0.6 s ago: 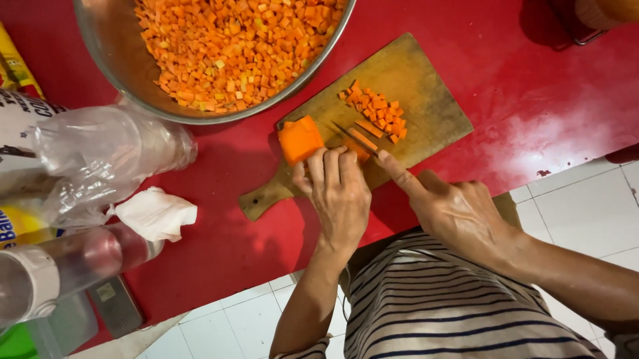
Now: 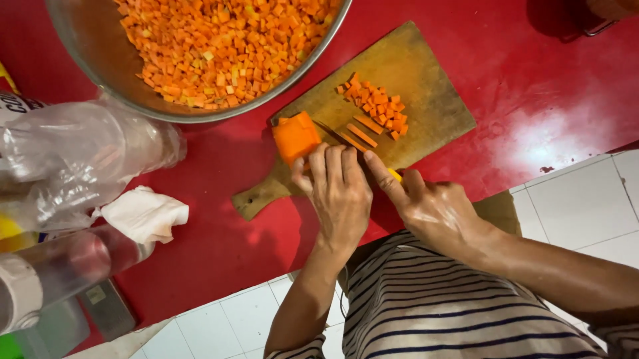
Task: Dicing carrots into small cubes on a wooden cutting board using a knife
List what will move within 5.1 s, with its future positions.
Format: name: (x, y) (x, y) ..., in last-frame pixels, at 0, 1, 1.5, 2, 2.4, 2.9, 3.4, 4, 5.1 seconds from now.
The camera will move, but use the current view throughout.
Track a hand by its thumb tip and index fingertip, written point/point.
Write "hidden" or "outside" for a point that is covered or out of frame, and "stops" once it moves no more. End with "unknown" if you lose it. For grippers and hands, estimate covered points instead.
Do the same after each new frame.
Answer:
kitchen knife with yellow handle: (359, 155) (400, 120) (379, 147) (376, 147) (371, 160) (371, 157) (377, 144) (374, 148) (370, 147)
bunch of carrot strips: (354, 141) (369, 146) (366, 152) (362, 154) (364, 152) (364, 154) (364, 150) (361, 152) (359, 155)
left hand: (349, 152)/(355, 153) (353, 151)/(373, 125) (370, 163)/(358, 157) (371, 162)/(356, 149) (362, 172)/(357, 149) (361, 166)/(358, 149) (368, 158)/(359, 146) (361, 164)/(358, 152) (355, 169)/(352, 156)
right hand: (422, 189)/(376, 162) (441, 174)/(428, 130) (434, 193)/(407, 156) (424, 192)/(402, 157) (432, 203)/(399, 169) (441, 200)/(394, 169) (429, 186)/(400, 159) (428, 195)/(395, 162) (418, 189)/(394, 165)

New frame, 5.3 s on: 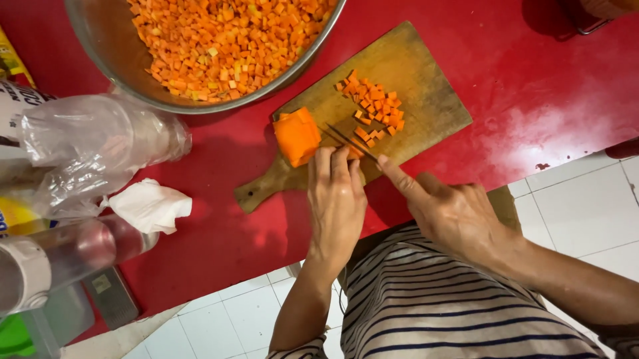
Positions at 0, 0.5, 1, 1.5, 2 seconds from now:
kitchen knife with yellow handle: (365, 153) (360, 157) (370, 161) (369, 168) (379, 141)
right hand: (420, 194)/(386, 164) (419, 200)/(379, 168) (417, 205)/(395, 167) (435, 214)/(390, 181) (430, 175)/(401, 142)

